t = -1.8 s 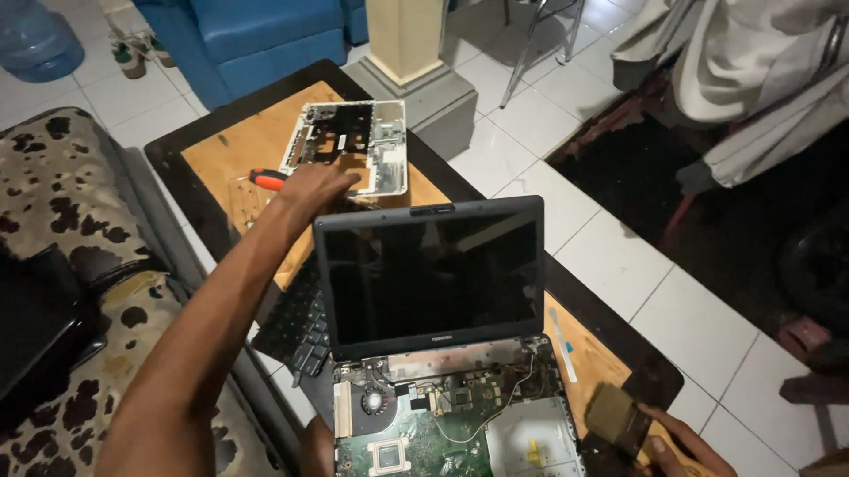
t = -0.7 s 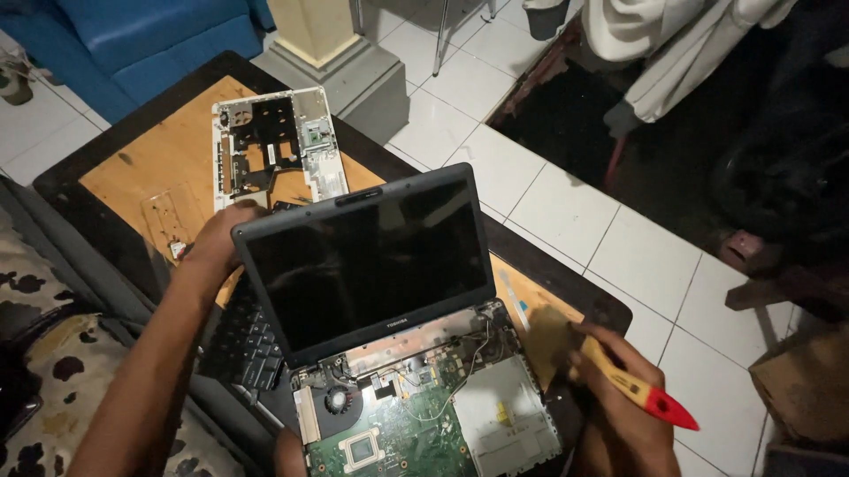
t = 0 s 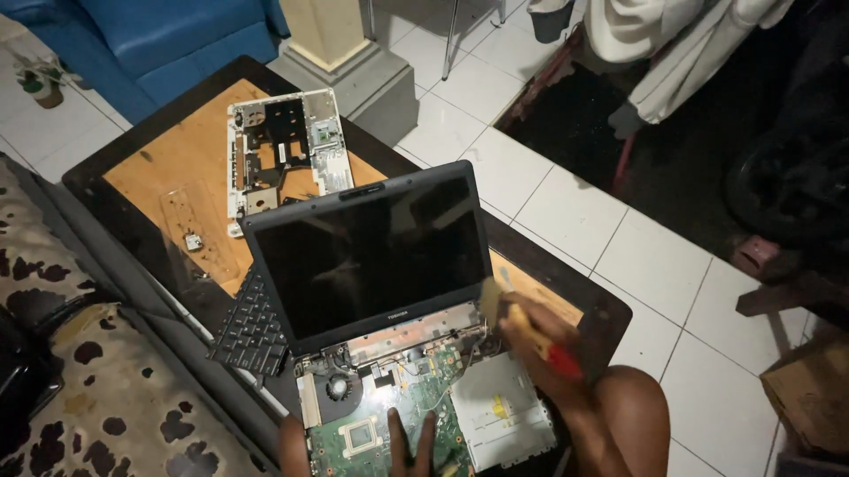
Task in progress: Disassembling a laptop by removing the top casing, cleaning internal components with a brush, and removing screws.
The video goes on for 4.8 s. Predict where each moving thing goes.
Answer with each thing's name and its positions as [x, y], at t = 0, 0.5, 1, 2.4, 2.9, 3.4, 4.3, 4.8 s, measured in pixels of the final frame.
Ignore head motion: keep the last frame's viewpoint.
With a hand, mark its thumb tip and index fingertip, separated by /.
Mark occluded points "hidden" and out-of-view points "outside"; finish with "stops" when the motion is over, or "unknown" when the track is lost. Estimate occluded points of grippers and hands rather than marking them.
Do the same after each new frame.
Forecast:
paintbrush with yellow and red handle: [525, 329] [557, 317] [491, 278] [574, 386] [530, 426] [480, 464] [365, 400] [350, 354]
right hand: [509, 320]/[508, 297] [534, 308]/[521, 301] [478, 287]/[489, 303] [554, 405]/[547, 393] [502, 429]/[494, 429] outside/[439, 468] [343, 415]/[339, 411] [327, 362]/[325, 334]

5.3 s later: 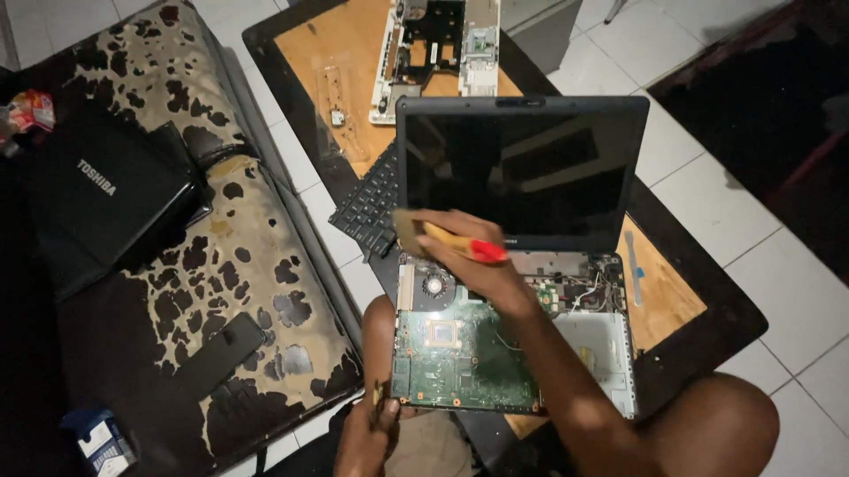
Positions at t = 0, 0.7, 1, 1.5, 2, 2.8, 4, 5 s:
paintbrush with yellow and red handle: [446, 240] [586, 274] [580, 281] [764, 314] [675, 276] [659, 276] stops
orange and black screwdriver: [377, 404] [369, 400] [368, 396] [369, 393] [393, 391] [434, 310] [351, 184] [337, 171]
small green wireless card: [510, 292] [510, 292] [510, 292] [510, 292] [510, 292] hidden [382, 181] [359, 167]
left hand: [392, 395]/[394, 397] [392, 389]/[387, 393] [387, 393]/[383, 380] [395, 394]/[375, 382] [444, 367]/[462, 338] [517, 319]/[504, 293] [382, 189]/[360, 186] [368, 182]/[352, 187]
right hand: [422, 243]/[415, 217] [564, 263]/[558, 248] [573, 257]/[557, 260] [724, 279]/[716, 293] [661, 280]/[679, 287] [651, 282]/[668, 288] [648, 284]/[667, 287] [642, 285]/[667, 287]

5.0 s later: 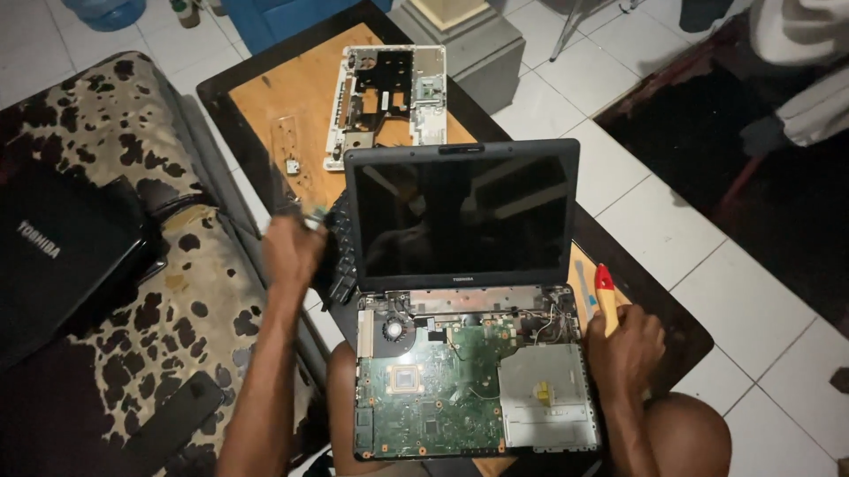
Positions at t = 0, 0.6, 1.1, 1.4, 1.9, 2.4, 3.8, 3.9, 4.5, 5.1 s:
paintbrush with yellow and red handle: [608, 307] [607, 305] [610, 327] stops
orange and black screwdriver: [295, 223] [275, 212] [453, 389] [588, 348] [629, 392] [540, 384] [540, 384] [541, 364] [473, 332] [470, 331]
small green wireless card: [316, 219] [296, 187] stops
thin white antenna cable: [520, 344] [520, 344] [520, 344] [520, 344] [520, 344] [519, 310] [519, 322] [527, 320] [523, 321] [520, 321]
left hand: [326, 232]/[310, 237] [293, 214]/[289, 229] [438, 328]/[460, 333] [485, 383]/[472, 340] [474, 366]/[475, 345] [506, 308]/[513, 308] [517, 327]/[516, 323] [530, 369]/[527, 371] [481, 350]/[478, 347] [478, 352]/[474, 348]
right hand: [598, 315]/[621, 315] [601, 316]/[619, 314] [475, 406]/[459, 387] [659, 394]/[600, 361] [646, 357]/[646, 355] [534, 327]/[531, 311] [562, 330]/[556, 329] [572, 322]/[562, 327] [526, 333]/[521, 332] [534, 331]/[522, 332]

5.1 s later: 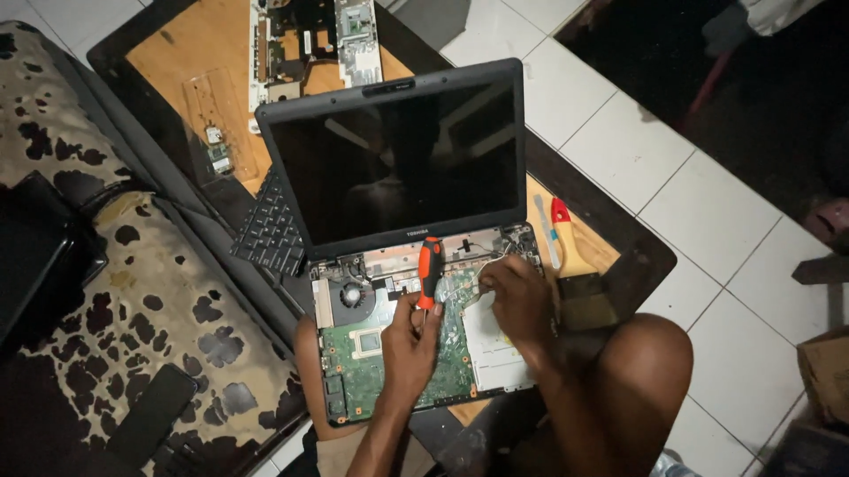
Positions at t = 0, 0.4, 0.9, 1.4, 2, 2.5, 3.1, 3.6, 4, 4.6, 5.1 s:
orange and black screwdriver: [428, 289] [430, 292] [430, 290] [432, 292] [433, 288] [448, 299] [536, 369] [530, 367] [530, 360] [535, 359] [521, 361]
thin white antenna cable: [482, 270] [484, 272] [483, 274] [482, 272] [483, 264] [483, 264] [481, 268] [483, 273] [473, 276] [451, 288] [437, 269]
left hand: [438, 309]/[436, 305] [438, 312]/[436, 309] [438, 309]/[437, 306] [441, 311]/[438, 306] [441, 313]/[438, 306] [449, 328]/[450, 322] [477, 296]/[481, 278] [482, 318]/[494, 292] [477, 312]/[485, 320] [403, 336]/[406, 313] [372, 280]/[378, 285]
right hand: [496, 278]/[484, 281] [507, 287]/[486, 282] [500, 285]/[498, 285] [481, 285]/[482, 293] [524, 304]/[521, 302] [548, 320]/[536, 312] [537, 341]/[551, 310] [530, 339]/[543, 311] [534, 334]/[548, 312] [551, 333]/[562, 321] [536, 334]/[549, 328]

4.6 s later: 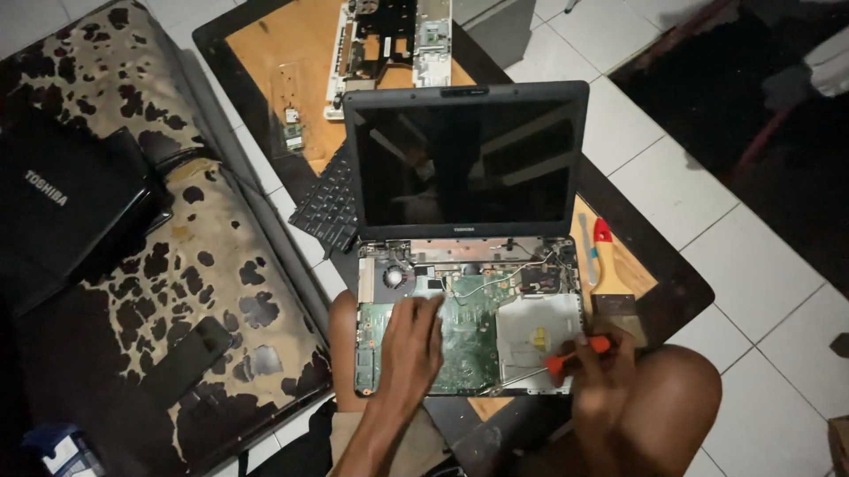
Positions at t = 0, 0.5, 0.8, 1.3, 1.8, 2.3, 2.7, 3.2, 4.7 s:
orange and black screwdriver: [561, 360] [547, 360] stops
thin white antenna cable: [488, 281] [480, 260] [480, 242] [484, 258] stops
left hand: [438, 318]/[444, 296] [419, 258]/[423, 265] [425, 234]/[431, 230] [393, 297]/[402, 292] [443, 295]/[447, 272] [445, 297]/[446, 276] [443, 298]/[445, 280] [442, 295]/[446, 277] [432, 296]/[430, 281]
right hand: [581, 337]/[592, 329] [566, 336]/[579, 333] [564, 334]/[578, 329] [569, 337]/[582, 332] [570, 339]/[584, 330] [569, 338]/[583, 332] stops

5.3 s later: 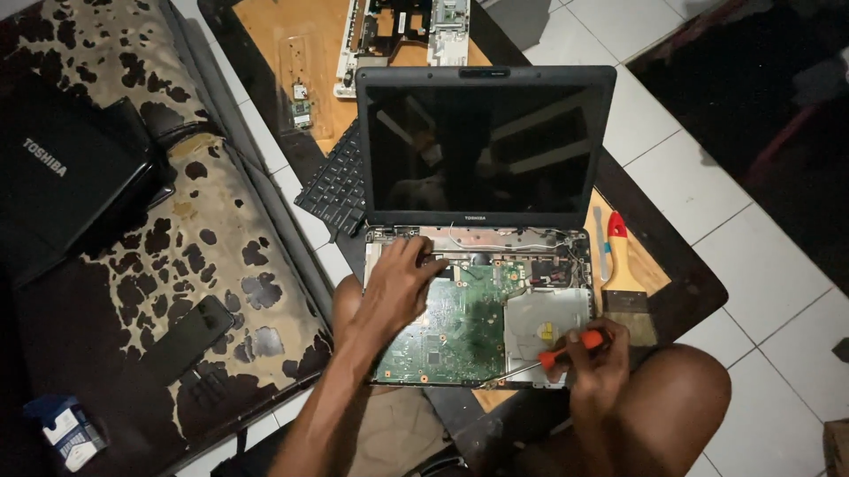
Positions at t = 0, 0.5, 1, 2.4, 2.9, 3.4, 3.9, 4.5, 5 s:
orange and black screwdriver: [553, 356] [549, 355] [551, 354] [551, 356] [555, 355] [571, 350] [582, 347] [577, 349] [572, 352]
left hand: [428, 272]/[449, 256] [427, 259]/[427, 265] [423, 229]/[423, 230] [394, 251]/[414, 242] [409, 232]/[408, 219] [374, 329]/[364, 315] [380, 353]/[361, 318] [374, 358]/[350, 345] [372, 348]/[349, 340]
right hand: [573, 332]/[587, 329] [572, 331]/[585, 330] [572, 330]/[585, 327] [570, 331]/[585, 326] [576, 331]/[590, 326] [597, 331]/[605, 332] [618, 337]/[626, 343] [615, 340]/[625, 346] [607, 342]/[622, 344]

